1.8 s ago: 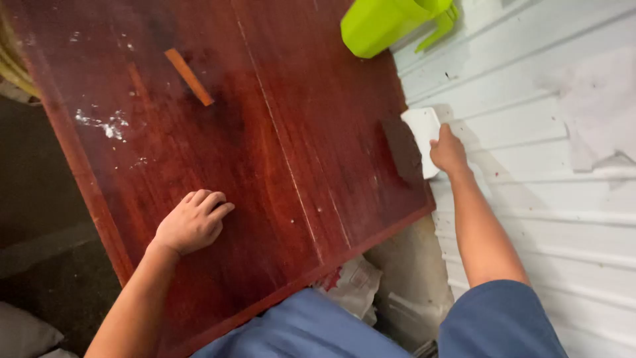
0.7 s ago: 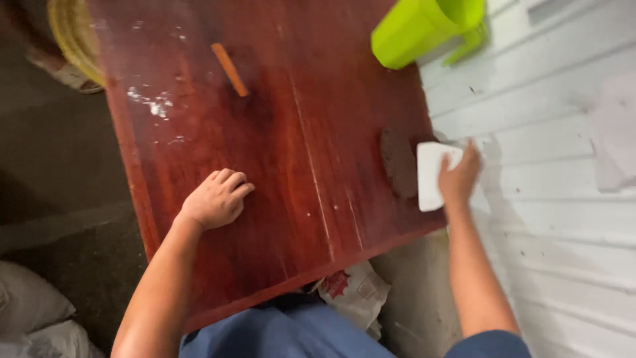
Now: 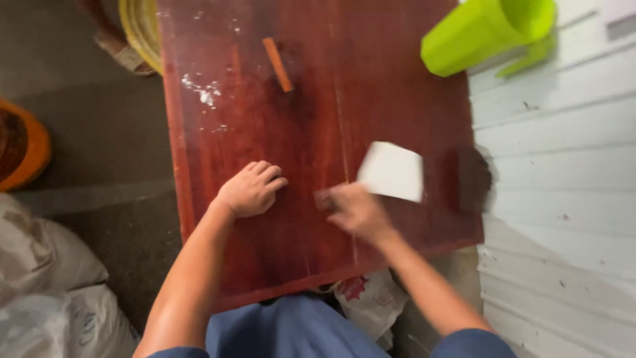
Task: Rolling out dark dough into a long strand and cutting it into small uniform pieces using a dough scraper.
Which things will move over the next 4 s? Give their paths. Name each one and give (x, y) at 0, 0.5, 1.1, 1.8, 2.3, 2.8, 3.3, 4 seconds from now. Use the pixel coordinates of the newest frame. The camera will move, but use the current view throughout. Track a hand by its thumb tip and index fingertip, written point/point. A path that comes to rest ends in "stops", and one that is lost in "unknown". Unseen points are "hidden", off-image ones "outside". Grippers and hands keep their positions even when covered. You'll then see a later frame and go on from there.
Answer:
white plastic dough scraper: (393, 172) (368, 202) (376, 242) (419, 226) stops
dark brown dough strand: (330, 199) (326, 205) (347, 196) (292, 206) (269, 192) (275, 179) (278, 159) (280, 164)
left hand: (272, 190)/(277, 184) (272, 190)/(277, 182) (314, 226)/(314, 182) (261, 217)/(261, 187) (271, 171)/(271, 147) (283, 154)/(281, 129) (271, 164)/(270, 140) (280, 163)/(284, 153)
right hand: (323, 219)/(324, 192) (355, 160)/(360, 147) (355, 250)/(379, 217) (350, 193)/(340, 173) (273, 172)/(286, 153) (289, 156)/(300, 141) (277, 169)/(297, 149) (282, 161)/(282, 152)

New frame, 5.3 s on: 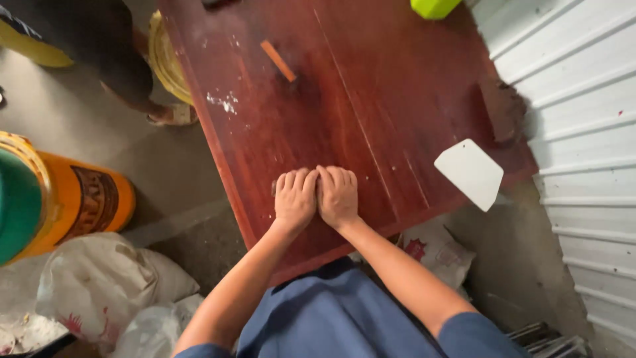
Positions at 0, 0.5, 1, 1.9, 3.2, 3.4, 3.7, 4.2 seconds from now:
dark brown dough strand: (317, 187) (319, 177) (320, 204) (321, 137) (333, 127) (330, 152) (332, 161) (327, 139)
left hand: (313, 182)/(320, 169) (317, 171)/(318, 154) (320, 241)/(324, 219) (323, 101)/(312, 77) (332, 147)/(333, 117) (326, 143)/(327, 113) (325, 148)/(324, 117) (323, 105)/(312, 70)
right hand: (320, 180)/(317, 166) (321, 168)/(324, 153) (328, 234)/(328, 213) (325, 98)/(345, 71) (322, 147)/(331, 120) (327, 148)/(334, 121) (327, 148)/(333, 122) (346, 112)/(361, 86)

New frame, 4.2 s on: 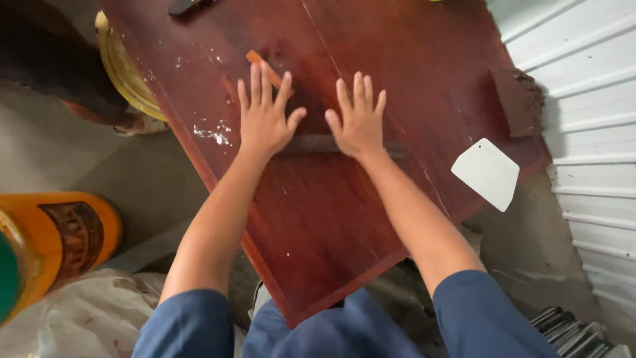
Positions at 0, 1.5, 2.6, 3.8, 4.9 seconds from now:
dark brown dough strand: (313, 144) (334, 187) (379, 163) (355, 203) (348, 194)
left hand: (303, 109)/(285, 71) (325, 198)/(314, 165) (396, 148)/(369, 116) (341, 275)/(318, 254) (337, 262)/(329, 230)
right hand: (329, 112)/(342, 80) (344, 184)/(346, 155) (429, 134)/(438, 106) (431, 220)/(434, 194) (386, 236)/(389, 212)

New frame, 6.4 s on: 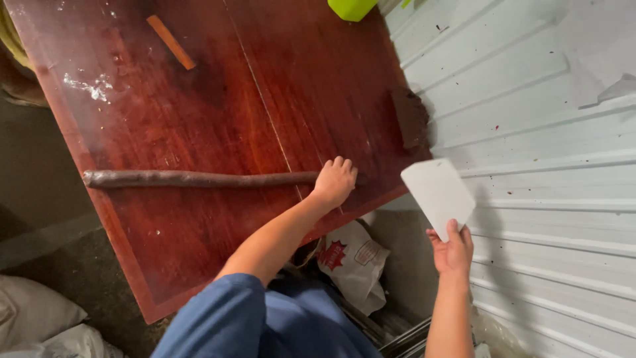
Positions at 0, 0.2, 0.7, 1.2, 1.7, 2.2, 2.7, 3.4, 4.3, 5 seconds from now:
white plastic dough scraper: (438, 195) (381, 141) (321, 111) (316, 116) (316, 116) (316, 116) (316, 116) (316, 116) (312, 124) (209, 206)
dark brown dough strand: (229, 180) (229, 179) (219, 183) (221, 177) (205, 170) (168, 130) (161, 156) (171, 146) (113, 137) (105, 134)
left hand: (350, 189)/(350, 172) (337, 213)/(344, 178) (216, 222)/(212, 197) (213, 220)/(210, 195) (177, 166)/(162, 130) (108, 106)/(96, 66) (74, 208)/(55, 169) (67, 210)/(54, 170) (11, 197)/outside (8, 163)/outside
right hand: (455, 219)/(456, 219) (405, 166)/(409, 161) (321, 136)/(334, 114) (298, 208)/(306, 181) (183, 161)/(188, 132) (205, 120)/(216, 95) (242, 200)/(252, 173) (267, 152)/(266, 131) (291, 125)/(326, 91) (190, 204)/(223, 189)

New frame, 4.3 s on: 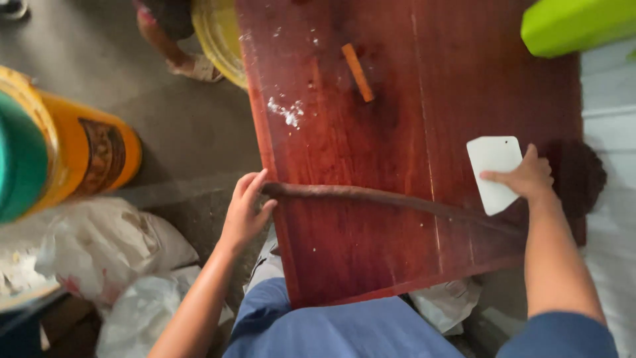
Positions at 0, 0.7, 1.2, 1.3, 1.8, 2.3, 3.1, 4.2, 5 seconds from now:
white plastic dough scraper: (495, 172) (394, 237) (349, 214) (324, 200) (289, 168) (309, 180) (317, 183) (313, 180) (323, 181)
dark brown dough strand: (396, 200) (385, 193) (410, 182) (392, 186) (373, 179) (374, 176) (379, 177) (393, 180) (399, 184)
left hand: (272, 206)/(265, 173) (269, 173)/(268, 144) (258, 181)/(258, 158) (261, 180)/(262, 154) (271, 179)/(277, 161) (276, 169)/(285, 143) (279, 171)/(291, 144) (291, 192)/(298, 166) (300, 194)/(308, 169)
right hand: (484, 177)/(532, 149) (398, 244)/(421, 232) (356, 238)/(393, 204) (328, 226)/(365, 190) (283, 182)/(315, 144) (298, 196)/(336, 161) (306, 203)/(345, 170) (308, 195)/(339, 159) (319, 198)/(348, 164)

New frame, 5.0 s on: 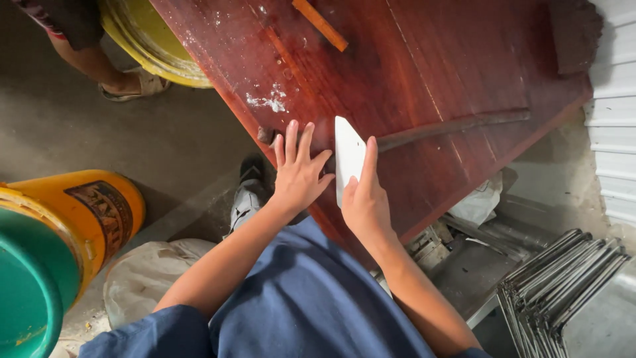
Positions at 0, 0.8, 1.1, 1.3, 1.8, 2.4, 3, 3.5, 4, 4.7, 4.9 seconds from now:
white plastic dough scraper: (349, 158) (357, 153) (363, 151) (375, 159) (370, 150) (377, 139) (393, 143) (412, 150) (393, 134) (355, 153) (329, 122)
dark brown dough strand: (427, 130) (433, 128) (438, 131) (440, 130) (451, 127) (457, 124) (456, 122) (455, 123) (458, 125) (446, 132) (446, 132)
bunch of small dark dough pieces: (272, 138) (272, 138) (272, 138) (272, 138) (272, 138) (272, 138) (272, 138) (272, 138) (272, 138) (301, 143) (296, 107)
left hand: (329, 177)/(327, 151) (335, 174)/(332, 148) (331, 162)/(327, 144) (331, 166)/(336, 134) (343, 164)/(343, 143) (351, 167)/(352, 141) (359, 164)/(361, 135) (350, 148)/(359, 115) (365, 159)/(367, 134) (281, 177)/(285, 133) (281, 137)/(279, 114)
right hand: (356, 178)/(373, 136) (363, 174)/(381, 133) (370, 169)/(392, 125) (379, 183)/(405, 144) (377, 170)/(398, 127) (382, 166)/(397, 127) (394, 164)/(420, 126) (415, 172)/(446, 140) (397, 152)/(415, 112) (363, 159)/(378, 148) (337, 129)/(353, 117)

